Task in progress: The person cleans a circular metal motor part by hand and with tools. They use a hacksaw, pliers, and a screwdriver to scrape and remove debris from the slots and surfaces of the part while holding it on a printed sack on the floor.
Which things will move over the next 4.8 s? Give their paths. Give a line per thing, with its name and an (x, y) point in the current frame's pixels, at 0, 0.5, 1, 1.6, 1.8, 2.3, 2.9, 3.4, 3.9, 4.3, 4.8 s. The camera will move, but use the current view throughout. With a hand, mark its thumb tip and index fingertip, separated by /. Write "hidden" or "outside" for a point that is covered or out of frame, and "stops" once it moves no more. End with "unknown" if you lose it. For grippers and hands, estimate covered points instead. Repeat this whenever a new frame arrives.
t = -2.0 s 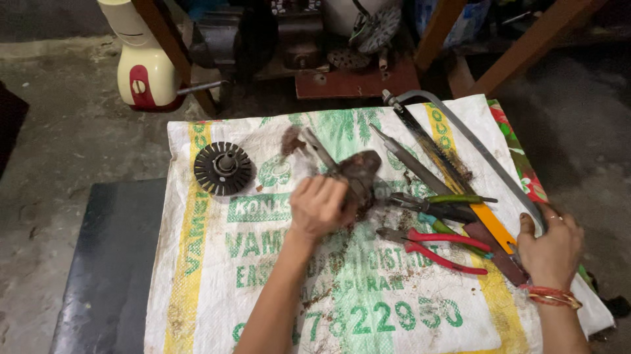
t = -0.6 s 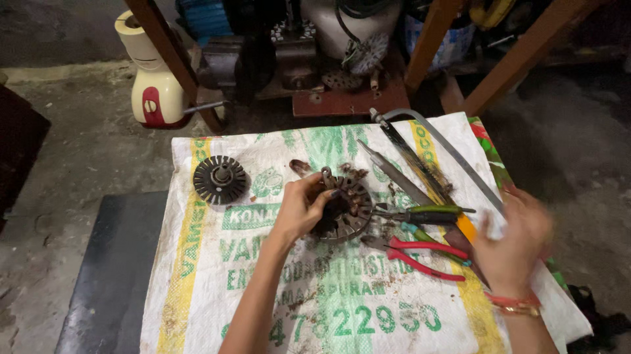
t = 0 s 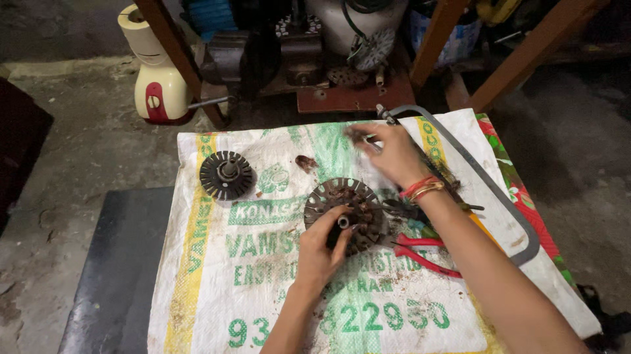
large slotted motor stator with copper windings: (343, 215) (347, 209) (346, 207) (359, 214) (349, 209) (335, 209) (330, 217) (338, 223) (334, 214) stops
grey hacksaw with orange blade: (461, 187) (461, 187) (461, 187) (461, 187) (461, 187) (461, 187) (467, 187) (486, 188) (372, 164) (371, 178) (367, 203)
clump of copper wire scraps: (355, 136) (367, 185) stops
left hand: (348, 227)/(347, 209) (333, 211)/(332, 197) (344, 197)/(322, 181) (345, 205)/(350, 170) (337, 198)/(341, 162) (329, 198)/(325, 165) (317, 224)/(318, 172) (331, 220)/(335, 179) (321, 191)/(324, 180) (320, 191)/(318, 181) (320, 191)/(314, 183)
right hand: (354, 150)/(350, 132) (375, 193)/(378, 188) (377, 204)/(381, 206) (383, 191)/(375, 184) (383, 192)/(375, 184) (459, 172)/(459, 161) (514, 193)/(520, 180) (531, 202)/(535, 187) (415, 200)/(419, 183) (413, 205)/(416, 188) (410, 223)/(414, 208)

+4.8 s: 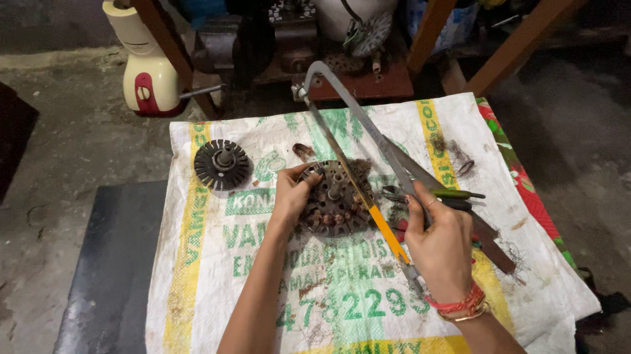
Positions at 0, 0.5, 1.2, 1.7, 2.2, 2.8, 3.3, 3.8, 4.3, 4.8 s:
grey hacksaw with orange blade: (365, 172) (371, 175) (365, 179) (376, 177) (381, 179) (366, 188) (364, 187) (358, 185) (332, 204) (330, 202)
left hand: (317, 175)/(311, 168) (317, 177)/(319, 168) (317, 176)/(319, 166) (358, 201)/(350, 169) (327, 183)/(323, 172) (331, 193)/(320, 175) (331, 191)/(324, 176) (328, 189)/(322, 180) (335, 185)/(322, 181) (335, 184)/(320, 186)
right hand: (410, 200)/(414, 185) (411, 202)/(413, 186) (412, 242)/(406, 219) (431, 242)/(420, 255) (437, 239)/(417, 219) (413, 250)/(411, 225) (405, 255)/(408, 231) (399, 251)/(402, 227) (357, 286)/(356, 249) (364, 170)/(345, 150)

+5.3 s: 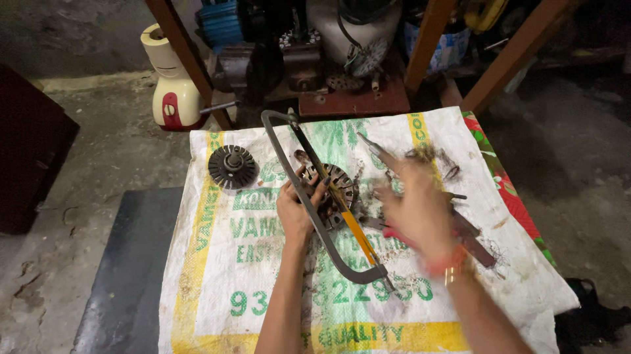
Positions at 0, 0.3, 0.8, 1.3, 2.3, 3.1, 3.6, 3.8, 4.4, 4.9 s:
grey hacksaw with orange blade: (321, 199) (315, 195) (351, 177) (370, 175) (367, 180) (368, 180) (360, 164) (346, 162) (348, 158) (354, 148)
left hand: (325, 183)/(314, 175) (324, 185)/(314, 173) (323, 189)/(299, 165) (338, 179)/(310, 169) (335, 179)/(317, 178) (334, 179)/(310, 172) (334, 179)/(309, 172) (335, 180)/(311, 170) (333, 185)/(308, 166) (333, 184)/(306, 166)
right hand: (377, 181)/(387, 152) (316, 261)/(326, 218) (396, 216)/(395, 195) (421, 195)/(413, 202) (418, 206)/(410, 192) (417, 207)/(408, 196) (403, 198)/(400, 183) (381, 182)/(379, 169) (383, 183)/(382, 170) (390, 192)/(390, 175)

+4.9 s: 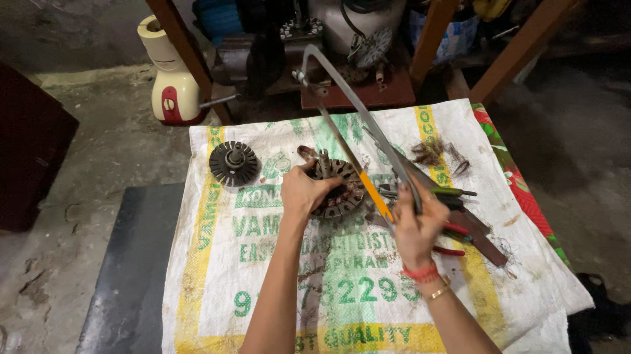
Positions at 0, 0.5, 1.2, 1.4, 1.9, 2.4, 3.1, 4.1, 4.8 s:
grey hacksaw with orange blade: (361, 143) (364, 157) (393, 148) (425, 160) (423, 152) stops
red-handled pliers: (434, 234) (434, 234) (434, 234) (434, 234) (434, 234) (434, 234) (434, 234) (434, 234) (370, 194)
black-handled screwdriver: (444, 201) (444, 201) (444, 201) (444, 201) (444, 201) (392, 177) (372, 192) (384, 205) (377, 178)
left hand: (340, 181)/(311, 162) (342, 183)/(315, 158) (340, 182)/(313, 159) (339, 183)/(313, 162) (336, 190)/(314, 157) (332, 194)/(318, 145) (326, 193)/(319, 146) stops
right hand: (401, 190)/(401, 172) (410, 204)/(410, 186) (461, 181)/(455, 185) (501, 161)/(510, 177) (446, 214)/(442, 191) (416, 204)/(418, 184) (394, 217)/(394, 199) (397, 211)/(392, 213) (425, 247)/(419, 206)

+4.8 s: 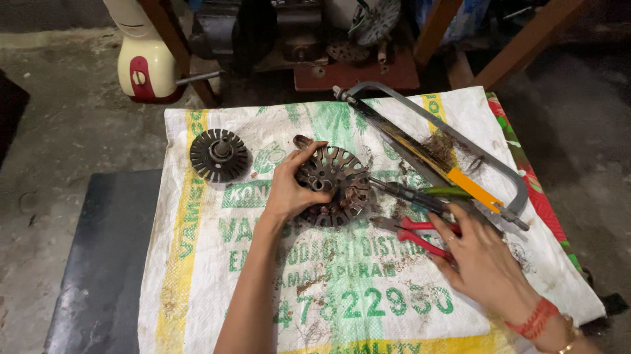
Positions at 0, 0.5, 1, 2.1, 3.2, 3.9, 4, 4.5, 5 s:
red-handled pliers: (416, 232) (431, 204) (416, 180) (401, 174) (407, 220) (465, 150) (473, 146) (396, 169) (392, 189)
right hand: (436, 257)/(432, 212) (444, 223)/(427, 207) (441, 189)/(416, 158) (411, 173)/(382, 136) (421, 243)/(408, 243) (474, 158)/(471, 137) (486, 164)/(480, 129) (413, 168)/(388, 130) (391, 198)/(383, 159)

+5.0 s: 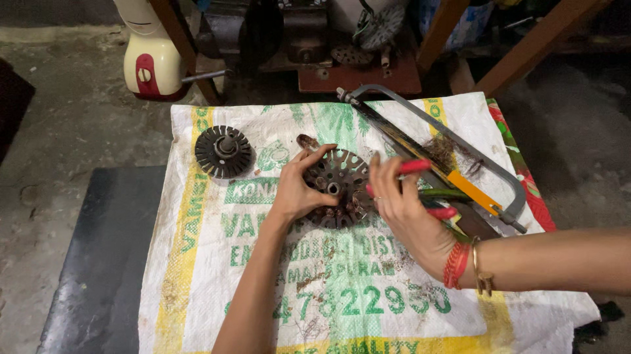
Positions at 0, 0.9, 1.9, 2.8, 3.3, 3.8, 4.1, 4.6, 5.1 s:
large slotted motor stator with copper windings: (337, 188) (335, 188) (338, 189) (338, 187) (323, 172) (313, 167) stops
red-handled pliers: (392, 189) (376, 258) (424, 256) stops
green-handled pliers: (436, 205) (436, 205) (435, 206) (438, 213) (399, 175) (383, 157) (378, 156) (373, 182) (406, 168)
black-handled screwdriver: (409, 195) (409, 195) (413, 195) (448, 159) stops
left hand: (336, 204)/(333, 145) (335, 202)/(329, 145) (340, 202)/(329, 146) (340, 200)/(330, 146) (331, 179)/(301, 134) (323, 172)/(290, 133) stops
right hand: (391, 198)/(384, 159) (371, 264)/(364, 267) (447, 240)/(442, 183) (436, 226)/(418, 210) (412, 192)/(404, 160) (391, 167)/(382, 132) (377, 164)/(378, 136) (381, 200)/(372, 202) (420, 189)/(419, 161)

